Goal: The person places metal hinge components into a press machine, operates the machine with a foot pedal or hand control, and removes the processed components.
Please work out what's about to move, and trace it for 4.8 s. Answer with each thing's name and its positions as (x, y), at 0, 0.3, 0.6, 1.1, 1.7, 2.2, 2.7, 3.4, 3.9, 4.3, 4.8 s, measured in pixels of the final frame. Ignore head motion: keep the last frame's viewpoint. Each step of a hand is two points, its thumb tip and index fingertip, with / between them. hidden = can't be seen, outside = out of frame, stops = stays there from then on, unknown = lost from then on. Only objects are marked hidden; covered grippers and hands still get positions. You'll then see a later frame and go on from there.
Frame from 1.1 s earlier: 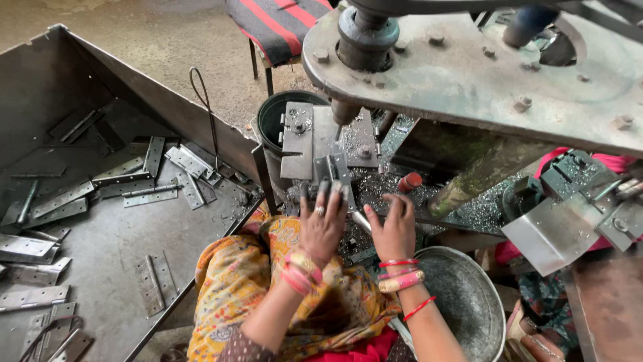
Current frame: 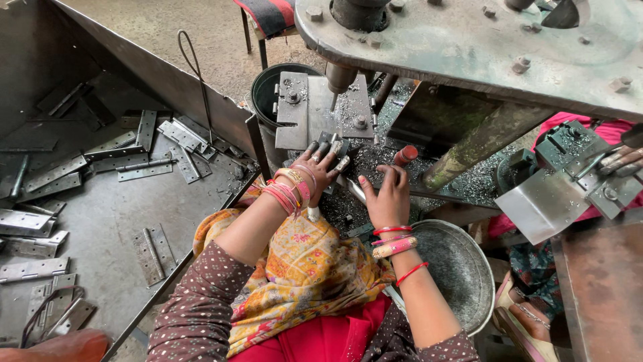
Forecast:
steel butt hinge: (330, 152) (330, 153) (331, 154) (323, 136) (303, 136) (322, 135) (321, 121) (319, 111) (323, 101) (319, 97) (318, 91)
metal machine lever handle: (356, 191) (354, 190) (356, 188) (350, 189) (350, 193) (353, 194) (352, 205) (352, 198) (353, 205) (352, 202) (352, 198)
left hand: (307, 203)/(341, 165) (316, 199)/(344, 156) (310, 186)/(337, 158) (309, 147)/(310, 136) (299, 153)/(277, 126) (327, 155)/(317, 143) (319, 149)/(317, 139) (319, 142)/(315, 136) (323, 135)/(319, 133) (319, 136)/(317, 129) (316, 123)/(312, 118)
right hand: (361, 178)/(382, 168) (360, 179)/(380, 168) (361, 178)/(382, 168) (359, 179)/(379, 170) (359, 182)/(377, 172) (359, 183)/(376, 173) (352, 224)/(368, 214) (353, 216)/(371, 211) stops

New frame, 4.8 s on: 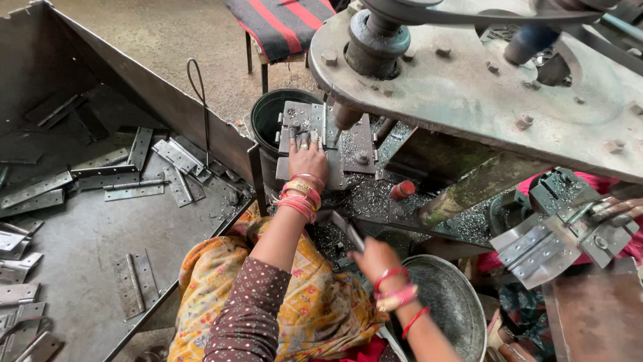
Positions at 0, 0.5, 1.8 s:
steel butt hinge: (323, 126) (339, 119) (339, 119)
metal machine lever handle: (350, 232) (370, 223) (367, 223)
left hand: (318, 155)/(315, 149) (243, 199)/(239, 189) (140, 256)/(143, 242)
right hand: (348, 253)/(366, 250) (371, 240)/(386, 246) (364, 237)/(379, 237)

